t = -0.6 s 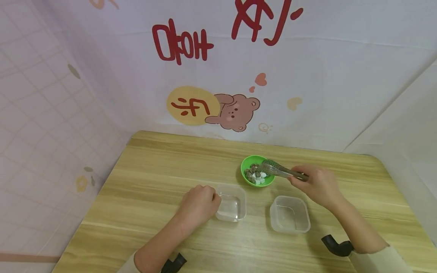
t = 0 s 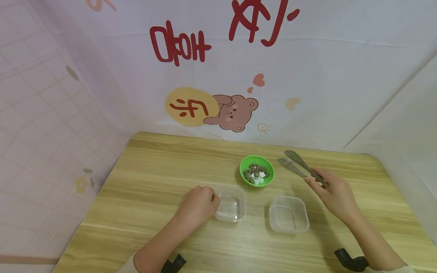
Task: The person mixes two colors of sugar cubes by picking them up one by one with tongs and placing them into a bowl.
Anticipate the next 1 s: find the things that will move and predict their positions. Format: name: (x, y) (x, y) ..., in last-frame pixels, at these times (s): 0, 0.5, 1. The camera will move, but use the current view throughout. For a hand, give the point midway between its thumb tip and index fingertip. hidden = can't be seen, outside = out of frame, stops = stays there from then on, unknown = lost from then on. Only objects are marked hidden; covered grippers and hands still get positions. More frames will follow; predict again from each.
metal tongs: (303, 169) (305, 182) (305, 188)
right hand: (310, 176) (313, 187) (312, 194)

